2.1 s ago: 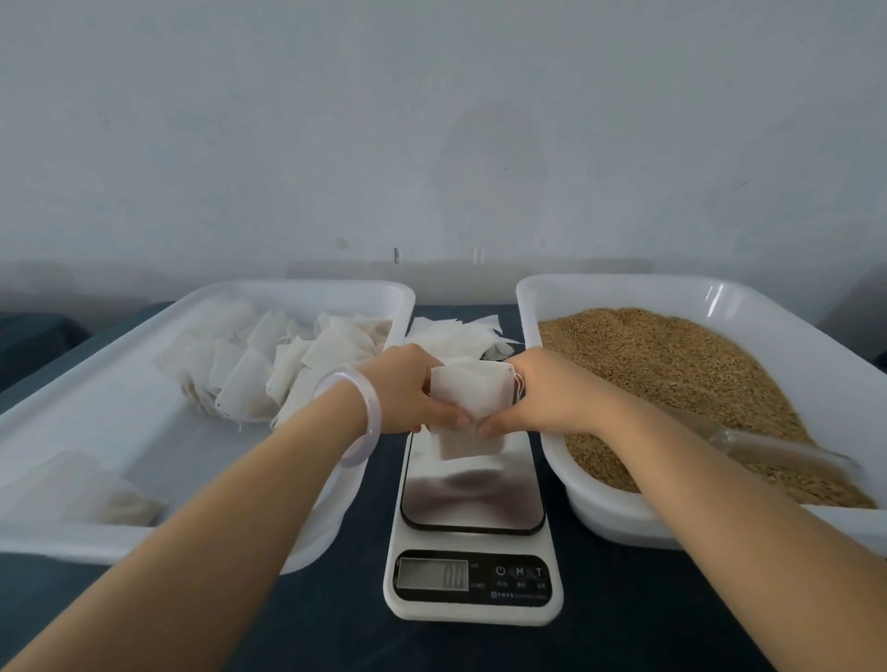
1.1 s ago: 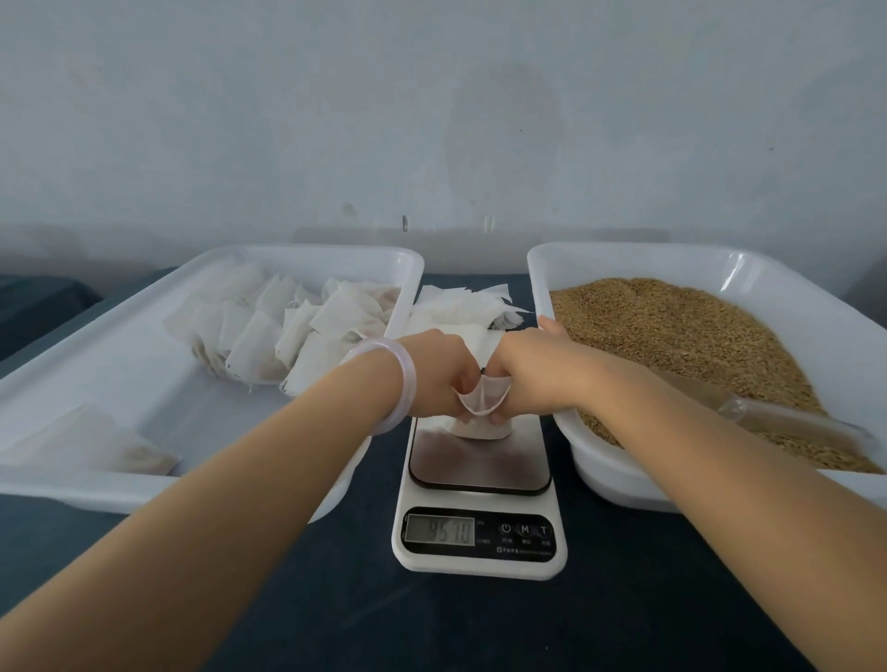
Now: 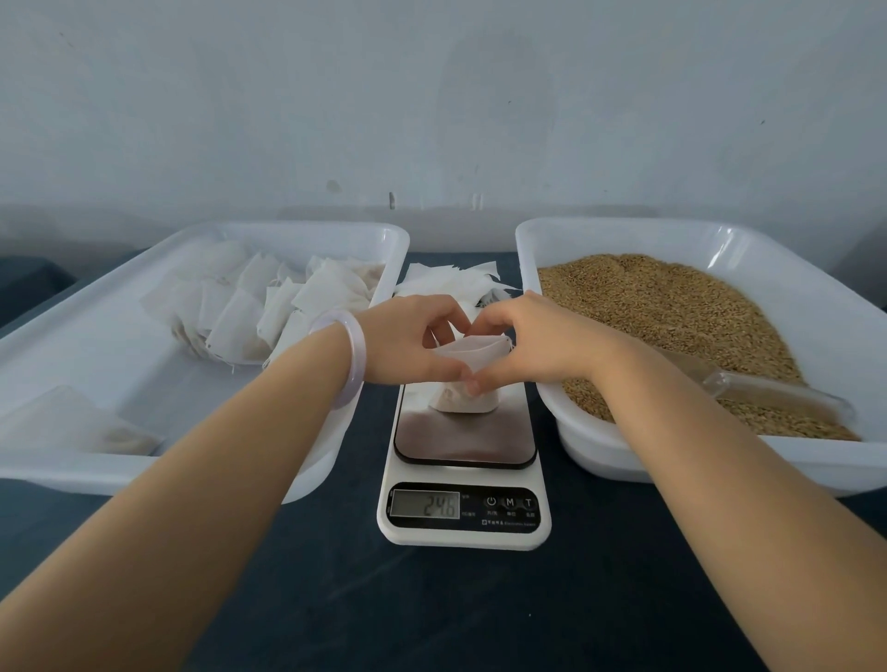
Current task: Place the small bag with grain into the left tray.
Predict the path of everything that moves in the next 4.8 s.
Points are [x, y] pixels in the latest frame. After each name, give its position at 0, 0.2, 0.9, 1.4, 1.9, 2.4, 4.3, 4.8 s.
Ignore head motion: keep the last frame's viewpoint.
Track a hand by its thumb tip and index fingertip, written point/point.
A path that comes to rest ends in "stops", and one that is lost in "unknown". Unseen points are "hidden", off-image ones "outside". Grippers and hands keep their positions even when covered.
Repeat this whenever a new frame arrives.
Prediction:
small white grain bag: [466, 374] [467, 375] [468, 373] [468, 374] [468, 373] [468, 374] [302, 370] [290, 397]
right hand: [458, 391]/[461, 349] [459, 392]/[461, 349] [460, 391]/[463, 354] [459, 391]/[464, 357] [463, 389]/[464, 358] [468, 371]/[487, 369] [316, 334]/[340, 342] [337, 377]/[340, 372]

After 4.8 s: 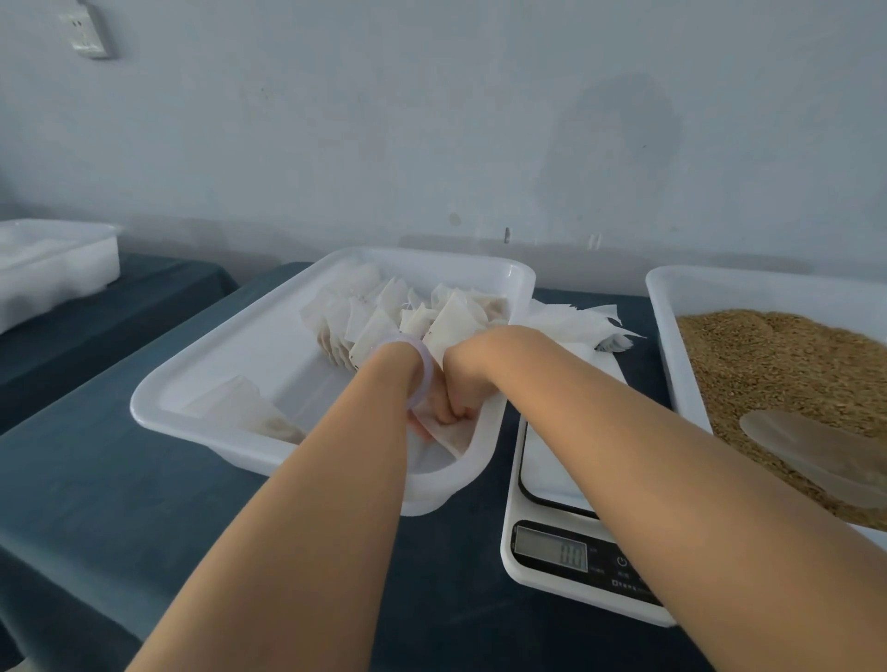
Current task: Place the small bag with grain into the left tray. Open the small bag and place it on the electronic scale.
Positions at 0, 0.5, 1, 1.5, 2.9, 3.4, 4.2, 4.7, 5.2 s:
small white grain bag: [438, 418] [439, 407] [434, 396] [339, 384] [304, 369] stops
small white drawstring bag: hidden hidden [552, 361] [552, 361] [552, 361] [559, 369] [559, 380] [616, 325] [640, 361]
right hand: [460, 403]/[466, 398] [449, 393]/[458, 393] [597, 333]/[560, 339] [585, 357]/[563, 358] [573, 369]/[562, 373] [573, 385]/[573, 364] [562, 341]/[557, 340] [626, 317]/[601, 310] [650, 319]/[641, 314]

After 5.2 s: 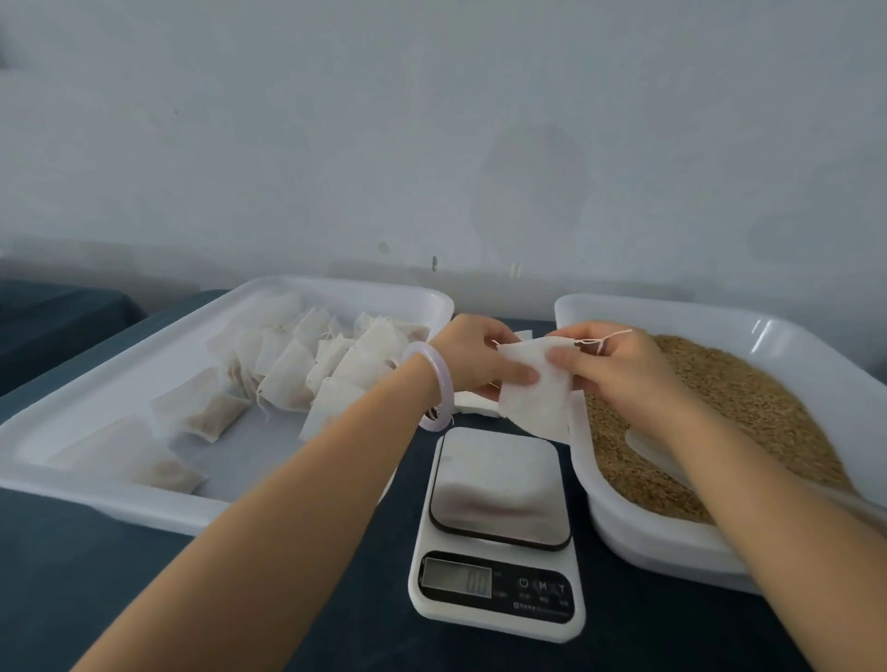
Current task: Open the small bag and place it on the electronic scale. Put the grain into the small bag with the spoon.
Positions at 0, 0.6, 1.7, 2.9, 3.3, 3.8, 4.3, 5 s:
small white drawstring bag: [538, 387] [521, 397] [510, 403] [505, 423] [504, 410] [504, 410] [578, 374] [654, 401]
clear plastic scoop: [668, 460] [668, 460] [668, 460] [668, 460] [734, 458] [717, 465] [787, 450] outside
left hand: [535, 373]/[529, 359] [549, 386]/[535, 392] [563, 380]/[550, 389] [554, 443]/[554, 429] [558, 428]/[553, 414] [556, 428]/[549, 413] [645, 416]/[621, 380] [696, 444]/[660, 389]
right hand: [545, 348]/[536, 344] [530, 371]/[533, 359] [537, 356]/[541, 393] [680, 416]/[667, 399] [763, 488]/[751, 468] [722, 456]/[690, 430] [794, 443]/[771, 421] outside/[874, 370]

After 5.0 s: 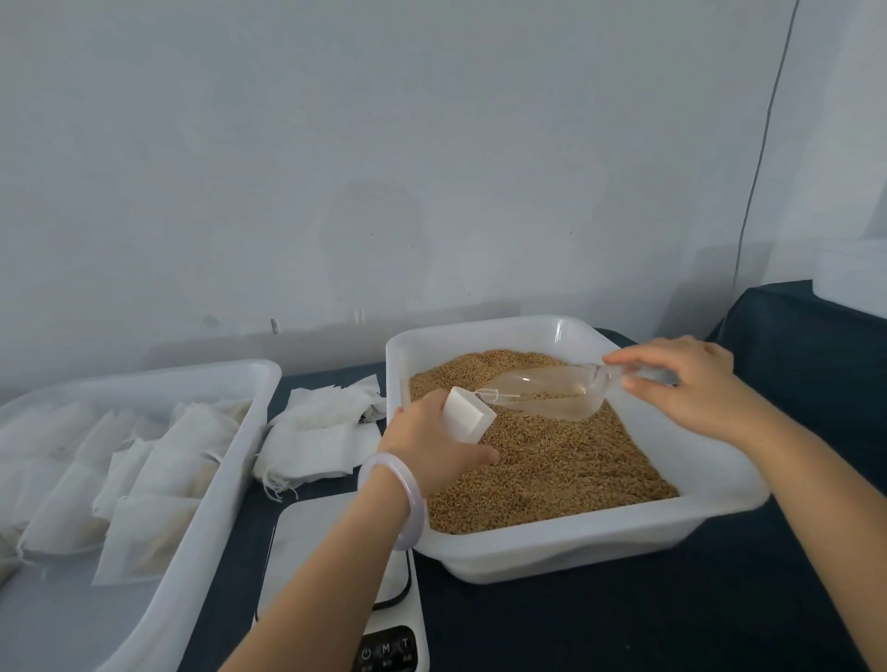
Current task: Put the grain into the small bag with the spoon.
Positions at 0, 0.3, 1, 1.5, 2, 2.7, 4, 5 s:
small white drawstring bag: [462, 421] [466, 424] [461, 423] [459, 422] [458, 420] [450, 416] [459, 426] [442, 426]
clear plastic scoop: [568, 389] [554, 377] [526, 361] [516, 367] [525, 370] [536, 409] [510, 365] [519, 453]
left hand: [501, 450]/[467, 408] [506, 456]/[468, 421] [496, 445]/[469, 419] [484, 442]/[465, 414] [481, 438]/[462, 412] [476, 429]/[456, 406] [499, 438]/[463, 415] [450, 389]/[457, 391]
right hand: [617, 368]/[599, 353] [597, 341]/[572, 326] [565, 319]/[536, 298] [557, 324]/[530, 299] [573, 337]/[555, 316] [561, 386]/[550, 378] [533, 318]/[510, 306] [546, 436]/[544, 424]

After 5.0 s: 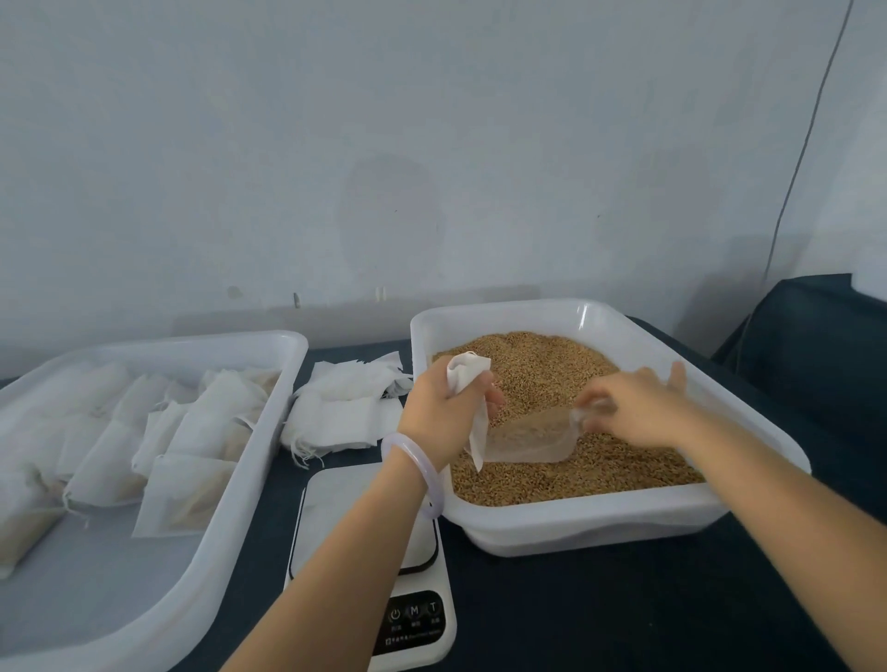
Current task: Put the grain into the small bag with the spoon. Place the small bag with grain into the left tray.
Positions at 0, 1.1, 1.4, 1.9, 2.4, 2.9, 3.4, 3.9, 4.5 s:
small white drawstring bag: [471, 402] [347, 436] [357, 465] [361, 487] [361, 491] [357, 477] [358, 478] [357, 477] [338, 432]
clear plastic scoop: [546, 432] [503, 453] stops
left hand: [481, 366]/[488, 368] [338, 459]/[324, 457] [349, 475]/[314, 478] [357, 494]/[342, 493] [355, 496]/[342, 498] [359, 470]/[357, 452] [360, 467]/[358, 452] [359, 471]/[358, 452] [342, 400]/[310, 420]
right hand: [572, 418]/[569, 406] [338, 461]/[335, 435] [362, 473]/[391, 468] [377, 477]/[393, 474] [373, 475]/[385, 478] [341, 503]/[357, 471] [344, 501]/[358, 472] [347, 499]/[364, 472] [340, 419]/[353, 400]

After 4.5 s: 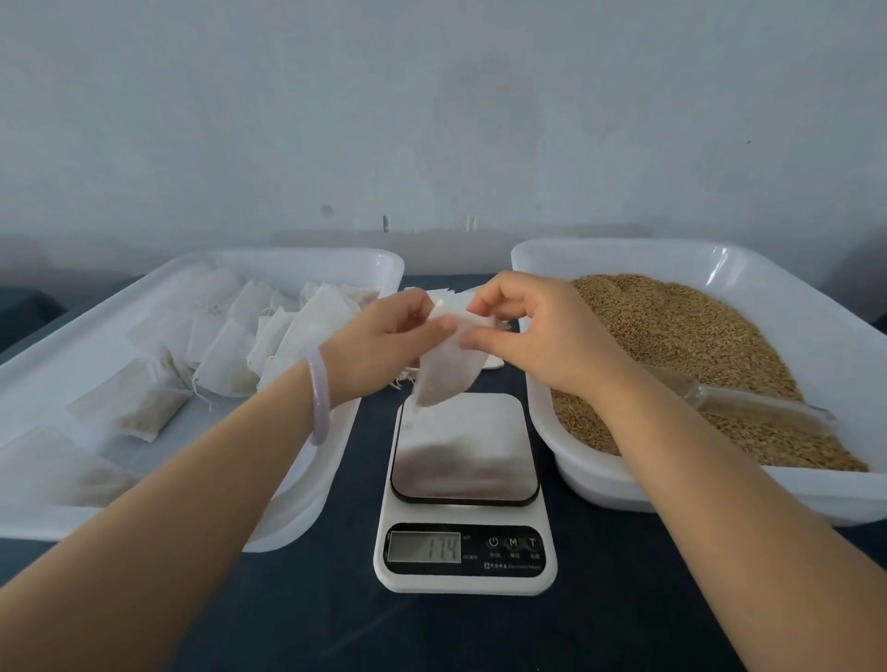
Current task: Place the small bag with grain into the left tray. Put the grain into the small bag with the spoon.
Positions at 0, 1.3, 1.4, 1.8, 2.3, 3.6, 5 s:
small white drawstring bag: [449, 353] [459, 363] [459, 359] [453, 344] [460, 349] [618, 340] [599, 323]
clear plastic scoop: [707, 398] [707, 398] [707, 398] [683, 362] [662, 340] outside [778, 372]
left hand: [453, 321]/[420, 336] [475, 417]/[477, 401] [475, 415]/[483, 398] [475, 410]/[492, 381] [477, 411]/[485, 383] [596, 364]/[603, 346] [594, 351]/[588, 317]
right hand: [453, 340]/[471, 320] [608, 337]/[597, 331] [710, 381]/[687, 363] [725, 379]/[723, 365] [690, 347]/[643, 324] outside/[872, 279] [773, 342]/[709, 321]

